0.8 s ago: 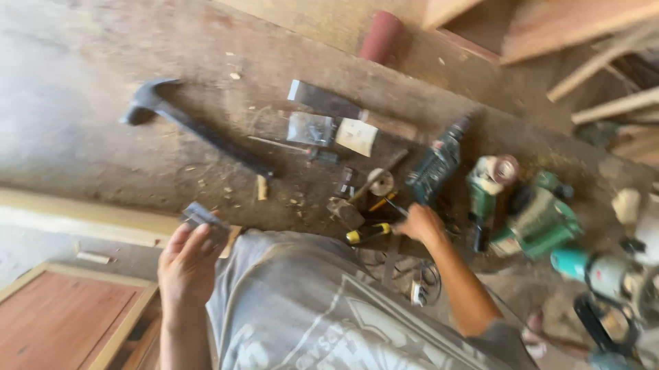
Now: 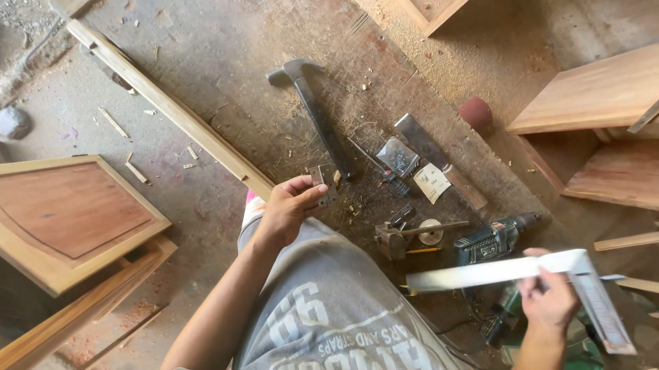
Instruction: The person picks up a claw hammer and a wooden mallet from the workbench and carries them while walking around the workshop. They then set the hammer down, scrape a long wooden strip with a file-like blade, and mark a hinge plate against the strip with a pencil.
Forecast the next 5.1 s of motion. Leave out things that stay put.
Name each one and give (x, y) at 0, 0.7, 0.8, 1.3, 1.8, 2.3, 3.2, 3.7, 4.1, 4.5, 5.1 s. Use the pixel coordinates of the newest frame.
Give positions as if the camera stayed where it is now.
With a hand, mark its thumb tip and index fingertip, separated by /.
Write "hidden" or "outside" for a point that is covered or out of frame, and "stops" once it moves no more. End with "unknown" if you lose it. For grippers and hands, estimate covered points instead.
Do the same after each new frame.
small metal hinge: (323, 187) (324, 189) (325, 189) (327, 189) (328, 189) (328, 190) (333, 203) (331, 203) (353, 222) (364, 236) (364, 234)
metal try square: (520, 269) (449, 193) (448, 194) (449, 196) (449, 198) (447, 199) (450, 190) (452, 188) (483, 232) (447, 251) (439, 249)
black marking pen: (587, 279) (494, 201) (492, 203) (490, 205) (489, 207) (484, 209) (488, 205) (490, 199) (509, 228) (459, 223) (450, 232)
left hand: (319, 187)/(321, 184) (318, 193)/(321, 189) (319, 193)/(321, 188) (323, 194)/(322, 190) (323, 194)/(323, 190) (323, 195)/(323, 191) (330, 210)/(326, 205) (331, 210)/(327, 205) (353, 233)/(350, 229) (362, 245)/(358, 241) (361, 245)/(357, 243)
right hand: (535, 266)/(526, 256) (497, 181)/(485, 173) (494, 183)/(482, 175) (492, 185)/(480, 177) (491, 187)/(480, 179) (486, 190)/(476, 182) (497, 183)/(487, 174) (499, 178)/(488, 170) (491, 214)/(486, 223) (445, 232)/(455, 243) (434, 239)/(455, 249)

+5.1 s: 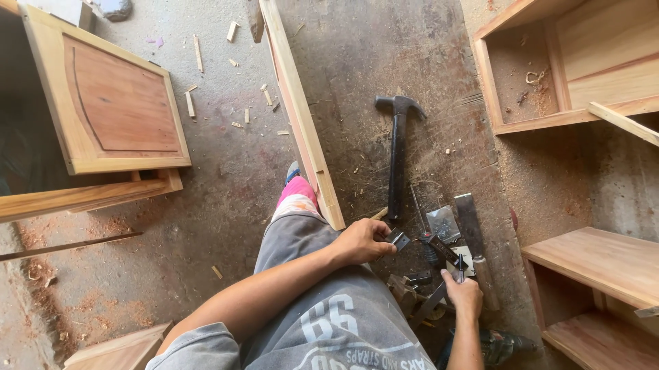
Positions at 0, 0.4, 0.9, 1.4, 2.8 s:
small metal hinge: (399, 242) (328, 192) (327, 196) (327, 199) (321, 197)
black marking pen: (460, 271) (477, 260) (399, 211) (349, 188) (351, 204)
left hand: (394, 250)/(388, 246) (333, 198)/(332, 199) (330, 194)/(320, 203) (330, 196)/(323, 203) (324, 195)/(311, 202)
right hand: (443, 271)/(456, 288) (468, 260)/(465, 268) (385, 206)/(379, 205) (336, 186)/(339, 183) (340, 203)/(342, 202)

